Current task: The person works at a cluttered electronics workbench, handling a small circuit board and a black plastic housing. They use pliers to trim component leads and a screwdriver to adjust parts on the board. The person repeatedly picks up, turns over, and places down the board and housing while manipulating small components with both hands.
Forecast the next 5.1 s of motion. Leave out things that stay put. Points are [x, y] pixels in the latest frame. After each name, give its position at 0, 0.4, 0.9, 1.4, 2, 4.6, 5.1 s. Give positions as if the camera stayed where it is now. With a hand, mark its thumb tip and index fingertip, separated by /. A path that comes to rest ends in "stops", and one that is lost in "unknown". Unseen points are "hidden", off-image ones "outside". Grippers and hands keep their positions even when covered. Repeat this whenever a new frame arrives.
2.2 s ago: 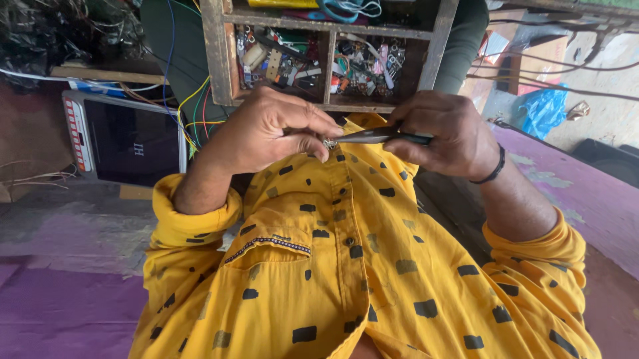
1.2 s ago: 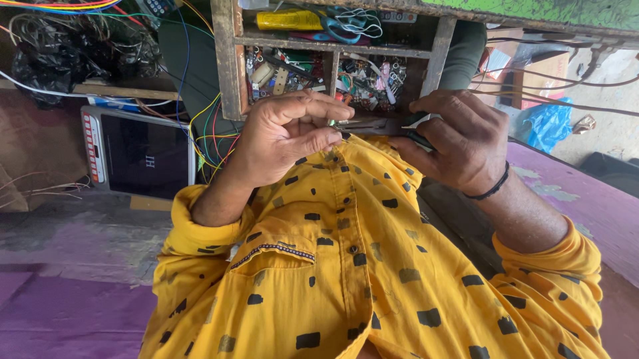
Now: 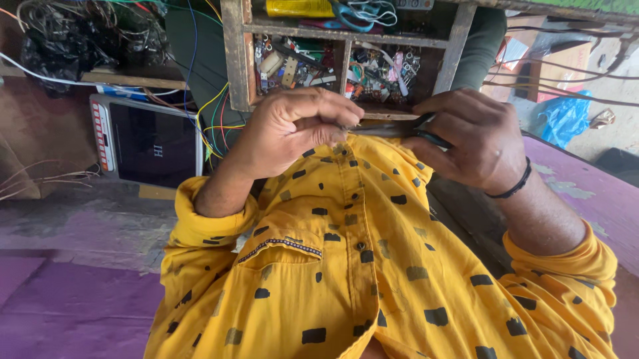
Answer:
small metal potentiometer: [344, 127] [343, 114] [343, 115] [341, 116] [341, 124] [382, 71] outside
left hand: [344, 134]/[351, 118] [339, 123]/[346, 106] [338, 122]/[345, 106] [337, 123]/[344, 109] [341, 128]/[350, 116] [373, 84]/[381, 65] unknown
right hand: [404, 142]/[431, 131] [404, 128]/[440, 123] [409, 131]/[445, 129] [408, 130]/[443, 130] [408, 136]/[437, 130] [380, 105]/[389, 91] outside

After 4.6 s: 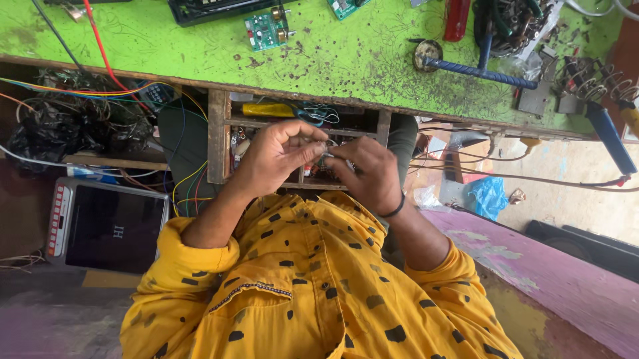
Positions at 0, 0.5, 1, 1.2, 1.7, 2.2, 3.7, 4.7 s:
small metal potentiometer: [329, 146] [336, 58] stops
yellow solder wire spool: hidden hidden hidden [326, 125] [312, 144] [306, 152] [284, 130] [276, 140]
round flux tin: [427, 55] [427, 55] [427, 55] [427, 55] [427, 55] [427, 55] [323, 134] [362, 97]
right hand: [327, 164]/[332, 154] [354, 49]/[365, 36] [382, 103]/[405, 74] [317, 154]/[329, 133] [324, 157]/[324, 140] [326, 181]/[324, 164] [316, 160]/[333, 114] [346, 108]/[376, 75]

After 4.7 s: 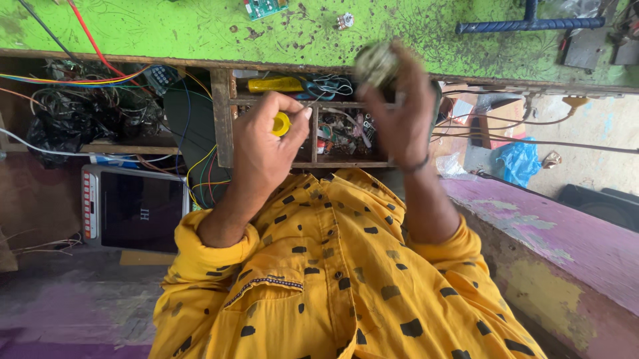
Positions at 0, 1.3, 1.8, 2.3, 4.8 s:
small metal potentiometer: [345, 21] [331, 37] [338, 45] [334, 48] hidden
yellow solder wire spool: [280, 124] [304, 30] [311, 31] hidden hidden
round flux tin: [376, 66] [406, 15] [406, 15] hidden hidden
blue soldering iron: outside outside outside [593, 151] [449, 105]
left hand: [308, 112]/[296, 110] [334, 34]/[324, 34] [336, 38]/[329, 41] [332, 42]/[329, 51] unknown
right hand: [358, 80]/[391, 38] [436, 54]/[451, 37] unknown

